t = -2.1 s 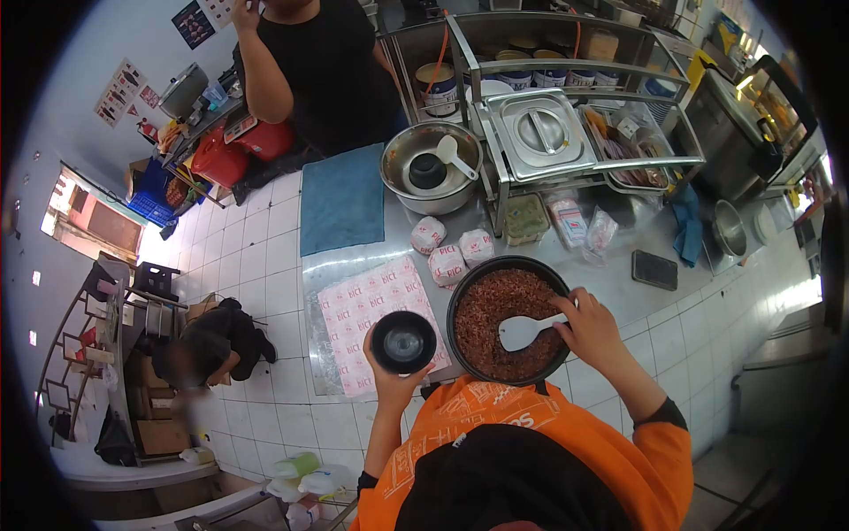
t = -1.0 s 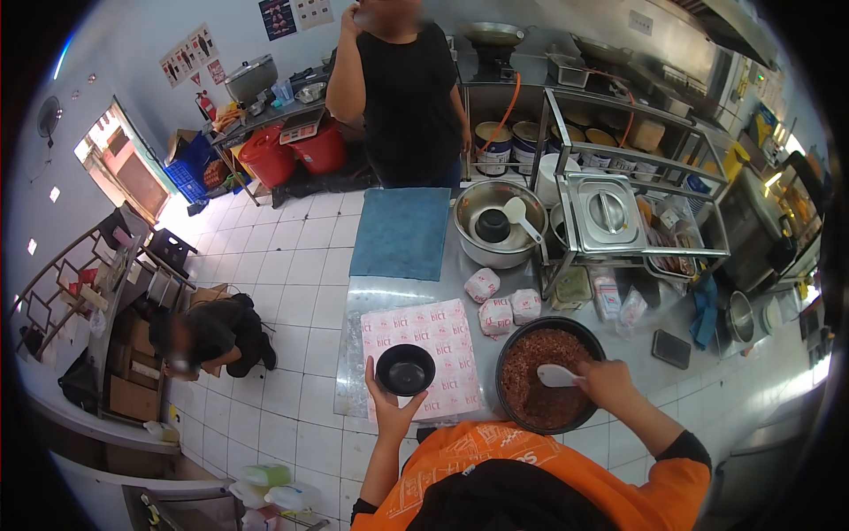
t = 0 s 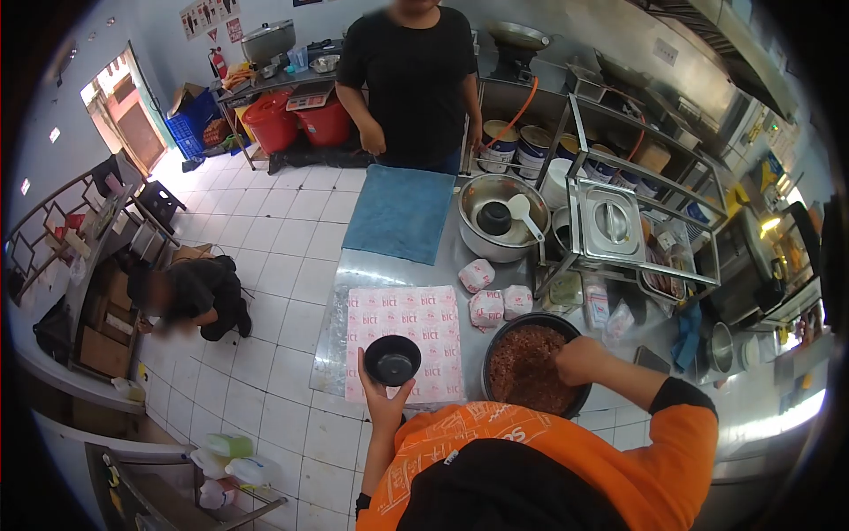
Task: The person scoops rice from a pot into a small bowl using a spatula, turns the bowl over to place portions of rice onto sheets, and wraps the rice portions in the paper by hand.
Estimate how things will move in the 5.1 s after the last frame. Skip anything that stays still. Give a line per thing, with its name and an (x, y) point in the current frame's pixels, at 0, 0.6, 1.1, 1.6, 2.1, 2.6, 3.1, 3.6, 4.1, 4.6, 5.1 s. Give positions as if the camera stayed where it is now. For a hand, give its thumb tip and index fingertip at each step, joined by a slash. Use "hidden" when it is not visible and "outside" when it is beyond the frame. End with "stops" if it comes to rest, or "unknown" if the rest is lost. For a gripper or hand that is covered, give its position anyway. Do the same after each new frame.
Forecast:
small black bowl: (393, 361) (403, 369) (410, 378) (405, 374) (429, 367) (258, 251) (439, 343) (429, 368) (426, 379) stops
white plastic rice spatula: hidden (552, 351) (550, 355) (548, 357) (547, 331) (541, 340) (537, 380) (538, 381) (540, 372) (531, 381) (540, 388)
left hand: (416, 383)/(360, 349) (421, 392)/(375, 352) (430, 403)/(382, 362) (427, 397)/(378, 363) (445, 395)/(405, 355) (283, 254)/(225, 258) (450, 366)/(414, 333) (441, 391)/(408, 357) (441, 401)/(405, 365) (437, 405)/(401, 373) (441, 402)/(406, 367)
right hand: (567, 372)/(570, 367) (578, 363)/(574, 356) (561, 333)/(560, 325) (547, 381)/(549, 373) (561, 346)/(562, 349) (552, 351)/(555, 347) (542, 402)/(543, 401) (551, 385)/(554, 382) (554, 374)/(562, 370) (540, 388)/(549, 384) (542, 394)/(544, 388)

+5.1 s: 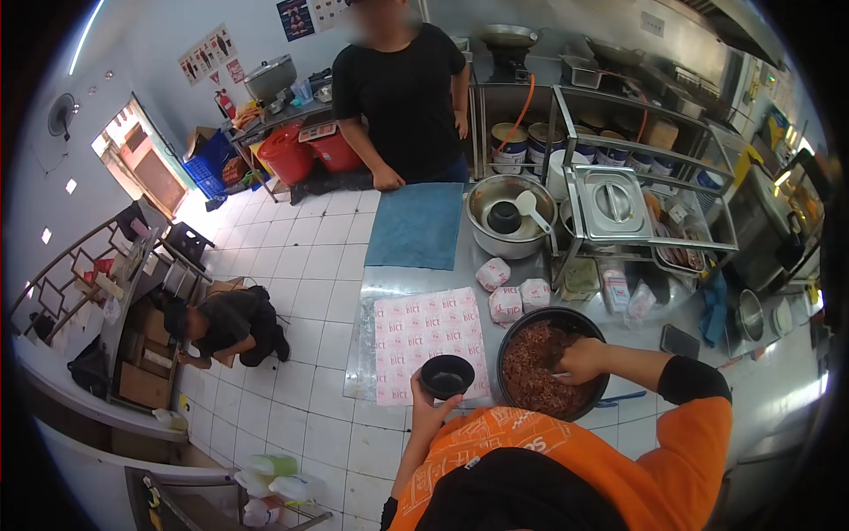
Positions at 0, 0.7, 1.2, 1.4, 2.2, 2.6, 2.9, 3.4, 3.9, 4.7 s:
small black bowl: (446, 377) (515, 345) (545, 343) (539, 348) (469, 370) (464, 368) (473, 371) (540, 357) (546, 348) (525, 339)
white plastic rice spatula: (561, 376) (587, 334) (585, 324) (577, 335) (552, 388) (552, 381) (564, 365) (578, 335) (585, 332) (565, 345)
left hand: (462, 396)/(427, 366) (521, 372)/(504, 318) (560, 366)/(536, 317) (552, 370)/(529, 319) (487, 397)/(450, 348) (485, 394)/(441, 349) (489, 400)/(453, 354) (557, 379)/(527, 336) (559, 375)/(531, 327) (542, 370)/(524, 313)
right hand: (562, 382)/(565, 376) (598, 339)/(601, 336) (604, 333)/(617, 332) (598, 341)/(611, 340) (558, 389)/(566, 382) (557, 387)/(561, 381) (566, 371)/(572, 363) (592, 351)/(602, 342) (598, 363)/(611, 351) (579, 361)/(589, 349)

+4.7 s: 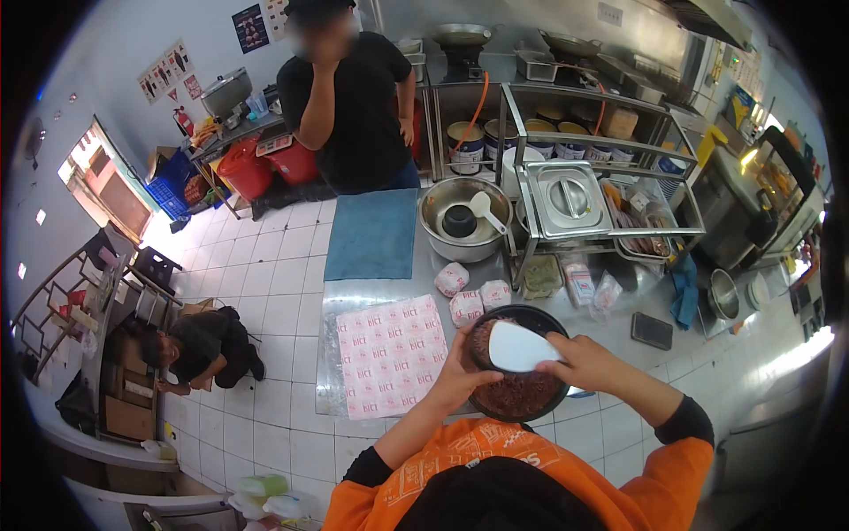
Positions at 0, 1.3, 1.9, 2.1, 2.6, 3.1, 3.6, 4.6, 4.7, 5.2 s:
small black bowl: (484, 346) (489, 354) (475, 349) (472, 354) (449, 343) (436, 357) (486, 354) (497, 344) stops
white plastic rice spatula: (525, 349) (522, 336) (500, 352) (493, 363) (535, 346) (519, 387) (545, 337) (508, 355) (513, 351) (502, 351)
left hand: (504, 376)/(481, 320) (512, 378)/(471, 335) (450, 331)/(470, 321) (458, 328)/(479, 323) (419, 331)/(451, 319) (407, 345)/(434, 334) (461, 336)/(471, 334) (498, 320)/(509, 317) (489, 311)/(503, 311) (490, 315)/(501, 319)
right hand: (541, 365)/(551, 350) (540, 348)/(531, 368) (508, 376)/(524, 357) (504, 385)/(519, 362) (548, 343)/(555, 335) (525, 385)/(532, 377) (555, 339)/(564, 337) (508, 376)/(529, 360) stops

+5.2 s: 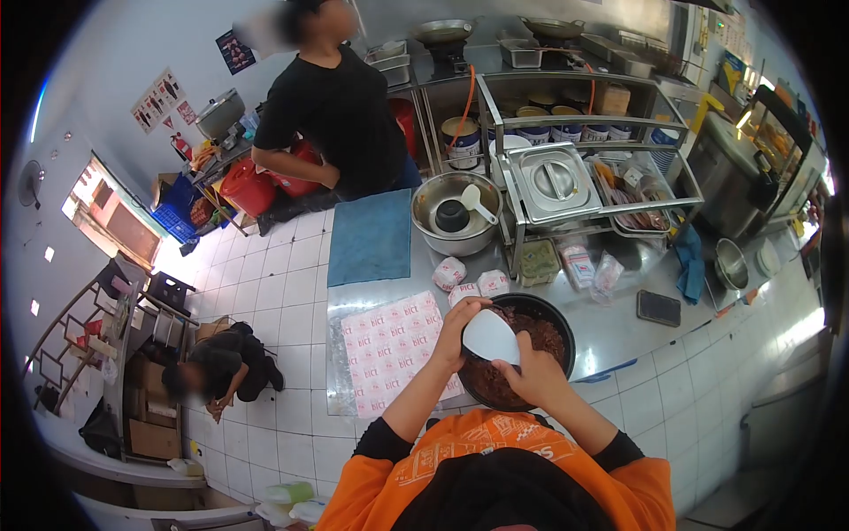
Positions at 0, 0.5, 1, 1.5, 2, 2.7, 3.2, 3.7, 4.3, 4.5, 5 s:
small black bowl: (483, 332) (485, 331) (486, 330) (483, 325) (485, 331) (481, 361) (478, 346) (476, 331) (484, 343) (488, 343) (468, 341)
white plastic rice spatula: (494, 340) (495, 341) (496, 339) (508, 345) (503, 340) (514, 372) (501, 360) (518, 332) (500, 348) (512, 339) (488, 362)
left hand: (478, 305)/(490, 308) (484, 313)/(496, 306) (482, 312)/(486, 287) (466, 303)/(482, 286) (489, 324)/(495, 300) (511, 381)/(489, 339) (462, 320)/(483, 317) (449, 313)/(481, 300) (469, 327)/(485, 310) (469, 330)/(483, 313) (435, 318)/(471, 315)
right hand: (499, 363)/(520, 345) (496, 364)/(518, 347) (496, 356)/(517, 345) (511, 364)/(532, 352) (504, 358)/(514, 350) (510, 369)/(502, 383) (504, 379)/(509, 365) (523, 351)/(522, 359) (503, 364)/(506, 360) (513, 357)/(512, 355) (496, 380)/(503, 357)

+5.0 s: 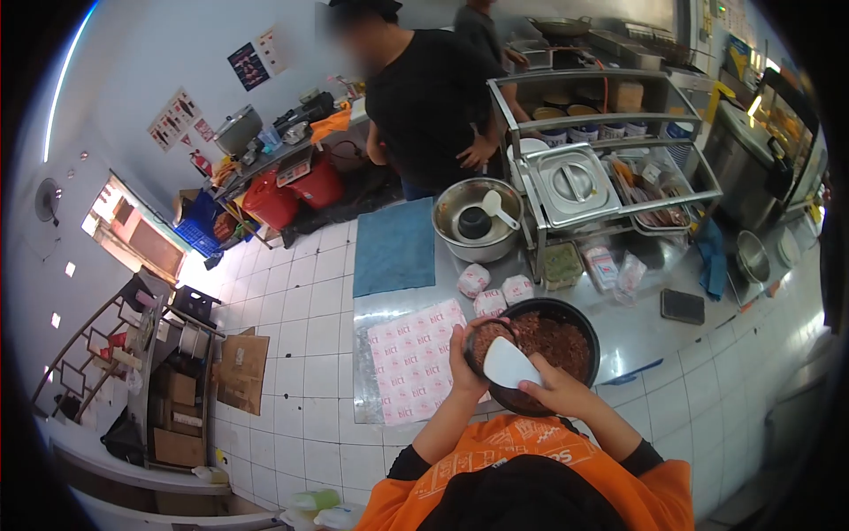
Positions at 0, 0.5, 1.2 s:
white plastic rice spatula: (512, 368) (523, 355) (562, 350)
left hand: (459, 325)/(495, 321) (479, 324)/(509, 318) (439, 339)/(474, 307)
right hand: (520, 386)/(527, 362) (528, 375)/(539, 361) (567, 354)/(585, 329)

